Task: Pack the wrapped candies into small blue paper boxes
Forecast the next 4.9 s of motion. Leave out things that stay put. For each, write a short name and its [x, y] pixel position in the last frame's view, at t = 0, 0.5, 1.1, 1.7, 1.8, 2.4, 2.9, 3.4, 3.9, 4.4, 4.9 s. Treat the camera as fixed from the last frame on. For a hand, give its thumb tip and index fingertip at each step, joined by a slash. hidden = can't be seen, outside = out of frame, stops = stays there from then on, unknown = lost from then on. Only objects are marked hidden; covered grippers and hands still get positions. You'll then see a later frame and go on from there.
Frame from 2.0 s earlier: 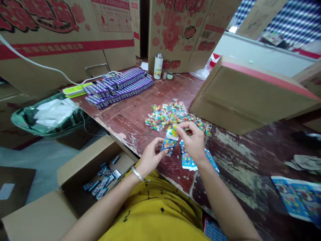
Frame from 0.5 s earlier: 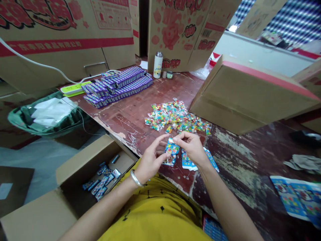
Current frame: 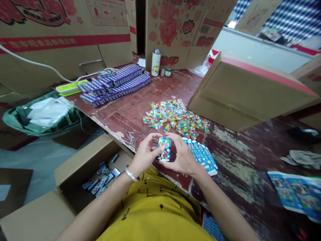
small blue paper box: [185, 154] [184, 152] [179, 146] [171, 147] [171, 148] [171, 154] [168, 156] [168, 158] [162, 155] [147, 135] [162, 141]
wrapped candy packet: hidden hidden hidden hidden hidden hidden hidden hidden hidden [167, 122] [166, 133]
left hand: [166, 148]/[162, 138] [136, 153]/[136, 147] [184, 157]/[183, 141] [173, 150]/[174, 145] [173, 150]/[171, 143] [172, 154]/[167, 143] [169, 155]/[169, 140] [170, 157]/[171, 142] [164, 150]/[160, 143] [146, 140]/[146, 134] [160, 147]/[162, 142]
right hand: [160, 162]/[163, 137] [183, 147]/[185, 137] [188, 137]/[185, 137] [178, 147]/[181, 141] [178, 146]/[180, 143] [176, 145]/[181, 143] [172, 142]/[175, 144] [171, 141]/[175, 145] [163, 166]/[161, 144] [166, 129]/[165, 128] [168, 131]/[166, 133]

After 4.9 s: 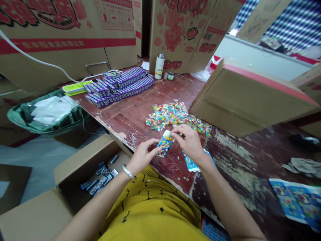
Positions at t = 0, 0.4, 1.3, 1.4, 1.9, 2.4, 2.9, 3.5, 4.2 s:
small blue paper box: [165, 143] [172, 149] [170, 154] [169, 156] hidden hidden hidden hidden hidden
small blue paper box: [190, 162] [190, 162] [190, 162] [190, 162] [190, 156] [186, 149] [175, 158] [177, 151] [173, 157]
left hand: [163, 149]/[165, 144] [172, 153]/[169, 139] [169, 156]/[172, 141] [168, 156]/[171, 144] [140, 155]/[144, 144] [190, 163]/[184, 144] [179, 162]/[184, 155] [177, 156]/[175, 141] [174, 156]/[172, 144]
right hand: [172, 134]/[170, 136] [174, 147]/[173, 140] [174, 143]/[175, 148] [177, 144]/[175, 148] [186, 153]/[185, 141] [191, 135]/[194, 140] [182, 158]/[186, 156] [181, 148]/[182, 141] [177, 145]/[180, 145]

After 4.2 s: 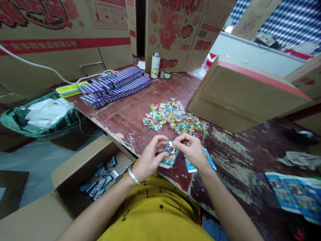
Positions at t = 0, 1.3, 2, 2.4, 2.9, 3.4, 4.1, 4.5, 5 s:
small blue paper box: [170, 155] [155, 140] [169, 146] [169, 149] [165, 151] [110, 168] hidden hidden hidden
small blue paper box: [190, 164] [190, 164] [190, 164] [190, 164] [190, 164] [190, 164] [186, 164] [190, 168] [189, 158]
left hand: [171, 154]/[169, 143] [155, 146]/[154, 141] [170, 151]/[168, 138] [169, 151]/[162, 138] [166, 153]/[166, 138] [126, 156]/[131, 144] [177, 168]/[176, 166] [191, 183]/[185, 164] [177, 156]/[176, 162]
right hand: [174, 144]/[177, 144] [168, 116]/[170, 113] [172, 140]/[171, 140] [172, 138]/[175, 138] [168, 138]/[170, 142] [188, 146]/[187, 143] [182, 159]/[187, 150] [185, 153]/[186, 151] [198, 152]/[194, 145]

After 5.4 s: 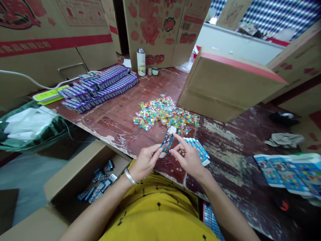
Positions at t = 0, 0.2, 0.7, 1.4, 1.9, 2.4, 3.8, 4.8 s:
small blue paper box: [168, 141] [165, 144] [155, 163] [150, 150] [156, 146] [153, 152] [149, 139] [151, 144]
left hand: [163, 150]/[168, 149] [160, 153]/[166, 149] [165, 160]/[171, 147] [162, 151]/[163, 151] [159, 150]/[152, 135] [160, 152]/[157, 142] [154, 148]/[155, 141] [162, 152]/[157, 135]
right hand: [174, 150]/[174, 137] [175, 148]/[174, 137] [166, 158]/[170, 155] [169, 151]/[169, 146] [164, 144]/[165, 135] [165, 142]/[168, 142] [184, 130]/[188, 128] [167, 138]/[163, 138]

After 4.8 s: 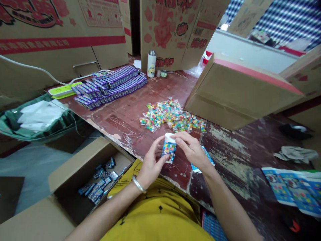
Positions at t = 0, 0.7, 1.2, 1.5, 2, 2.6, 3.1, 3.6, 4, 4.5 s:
small blue paper box: [169, 149] [169, 154] [167, 156] [129, 153] hidden hidden hidden hidden hidden hidden
small blue paper box: [195, 167] [195, 167] [195, 167] [195, 167] [194, 157] [176, 150] [167, 161] [166, 149] [168, 151] [166, 158]
left hand: [170, 156]/[165, 138] [169, 156]/[163, 142] [169, 158]/[167, 144] [132, 158]/[137, 147] [164, 161]/[167, 156] [181, 155]/[174, 150] [170, 158]/[175, 148] [165, 148]/[166, 145] [166, 152]/[165, 139] [165, 153]/[163, 142]
right hand: [176, 142]/[171, 141] [170, 144]/[173, 144] [171, 142]/[171, 149] [193, 143]/[194, 142] [189, 156]/[197, 150] [179, 145]/[177, 147] [171, 156]/[174, 152] [170, 150]/[169, 150] [171, 148]/[172, 140] [171, 146]/[174, 145]

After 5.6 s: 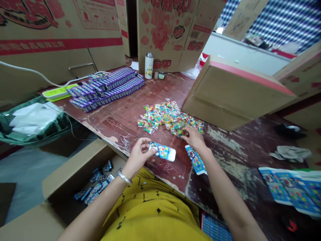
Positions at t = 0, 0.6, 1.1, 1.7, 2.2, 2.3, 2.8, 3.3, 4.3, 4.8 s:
small blue paper box: [162, 151] [164, 149] [164, 147] [167, 158] [166, 157] [166, 157] [163, 161] hidden hidden hidden
small blue paper box: [196, 161] [196, 161] hidden hidden hidden hidden hidden [195, 159] [167, 150] [170, 163]
wrapped candy packet: [181, 134] [173, 143] hidden hidden hidden hidden hidden hidden hidden hidden
left hand: [157, 149]/[151, 143] [161, 155]/[163, 148] [163, 155]/[160, 136] [167, 158]/[161, 143] [164, 159]/[163, 142] [164, 159]/[163, 142] [164, 160]/[165, 149] [126, 163]/[132, 148] [175, 161]/[173, 145] [167, 171]/[170, 167]
right hand: [183, 134]/[183, 131] [176, 139]/[176, 143] [174, 143]/[172, 139] [171, 147]/[172, 144] [167, 145]/[170, 147] [168, 144]/[169, 149] [165, 152]/[164, 154] [194, 155]/[200, 152] [172, 152]/[169, 141] unknown

